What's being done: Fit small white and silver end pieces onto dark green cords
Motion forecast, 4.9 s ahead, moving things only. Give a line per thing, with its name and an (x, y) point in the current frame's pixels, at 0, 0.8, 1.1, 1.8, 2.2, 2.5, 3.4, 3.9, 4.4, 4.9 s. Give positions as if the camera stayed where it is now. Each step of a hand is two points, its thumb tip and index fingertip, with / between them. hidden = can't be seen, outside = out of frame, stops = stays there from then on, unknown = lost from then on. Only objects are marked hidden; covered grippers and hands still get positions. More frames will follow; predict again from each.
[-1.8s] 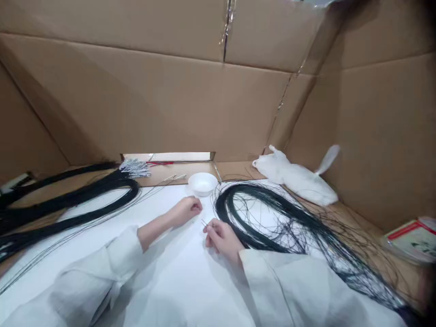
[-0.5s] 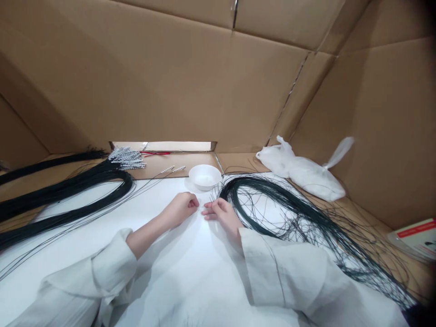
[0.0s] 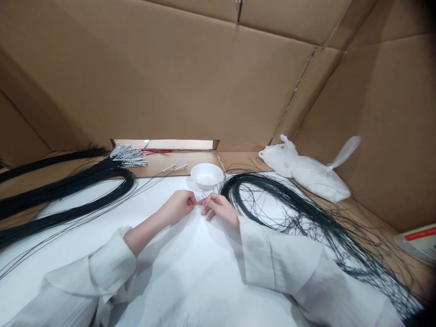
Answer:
thin dark green cord: (207, 198) (211, 195) (215, 191) (215, 190) (211, 196) (200, 213) (194, 230) stops
small white end piece: hidden hidden hidden hidden (201, 170) (189, 208) (192, 229) stops
left hand: (192, 205)/(196, 207) (200, 205)/(202, 208) (196, 173)/(197, 176) (209, 179)/(207, 177) (204, 172)/(204, 173) (187, 205)/(190, 208) (190, 229)/(193, 228) (193, 226)/(194, 226) stops
right hand: (202, 200)/(208, 205) (206, 197)/(208, 203) (211, 192)/(213, 199) (213, 191)/(210, 193) (213, 200)/(207, 199) (203, 216)/(196, 220) (195, 232)/(195, 235) (197, 232)/(197, 234) stops

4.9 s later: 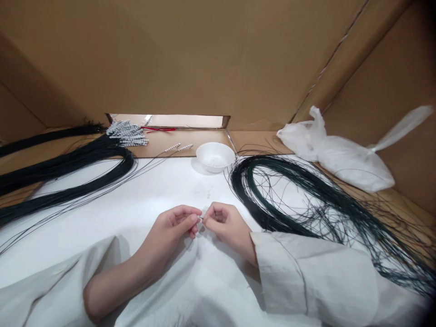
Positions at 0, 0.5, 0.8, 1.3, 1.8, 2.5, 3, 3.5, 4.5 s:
left hand: (200, 216)/(203, 215) (200, 217)/(203, 216) (200, 216)/(203, 217) (200, 217)/(203, 217) (200, 216)/(204, 218) (201, 218)/(204, 219) (199, 218)/(203, 221) (199, 218)/(201, 220) (198, 219)/(200, 223)

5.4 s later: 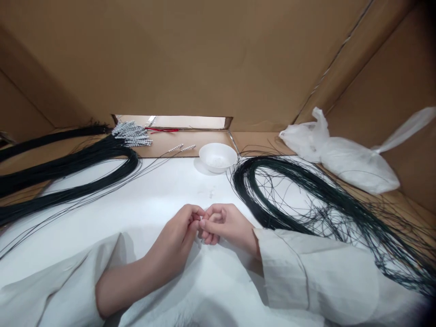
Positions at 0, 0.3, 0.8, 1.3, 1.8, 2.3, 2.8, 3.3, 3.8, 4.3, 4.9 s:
thin dark green cord: (203, 219) (203, 220) (205, 219) (228, 191) (228, 189) (225, 190) (223, 188) (207, 218) stops
left hand: (199, 221)/(205, 220) (200, 221)/(207, 219) (200, 222)/(206, 222) (189, 198)/(190, 194) (195, 193)/(197, 193) (196, 191)/(199, 192) (197, 192)/(199, 195) (198, 215)/(199, 215) (203, 214)/(207, 219) (203, 213)/(206, 213) (205, 213)/(207, 213)
right hand: (196, 222)/(203, 224) (198, 224)/(204, 223) (205, 232)/(204, 224) (222, 198)/(226, 198) (222, 193)/(227, 194) (218, 194)/(222, 196) (222, 193)/(226, 193) (207, 223)/(210, 221) stops

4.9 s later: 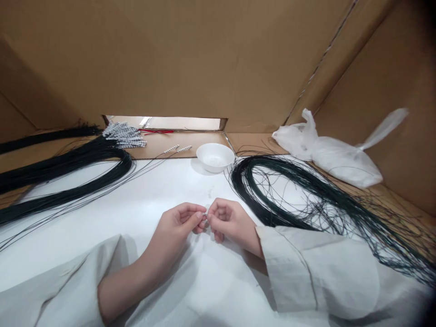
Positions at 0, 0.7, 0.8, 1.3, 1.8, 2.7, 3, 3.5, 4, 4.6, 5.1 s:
left hand: (206, 213)/(208, 213) (205, 214)/(208, 215) (205, 215)/(208, 214) (206, 215)/(210, 217) (203, 215)/(207, 216) (199, 190)/(203, 194) (203, 208)/(204, 209) (206, 215)/(208, 214) stops

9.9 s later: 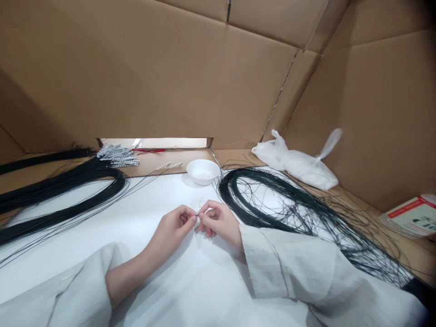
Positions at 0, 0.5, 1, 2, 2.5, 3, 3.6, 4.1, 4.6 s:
left hand: (197, 217)/(197, 221) (194, 220)/(193, 226) (189, 209)/(189, 214) (197, 214)/(197, 214) stops

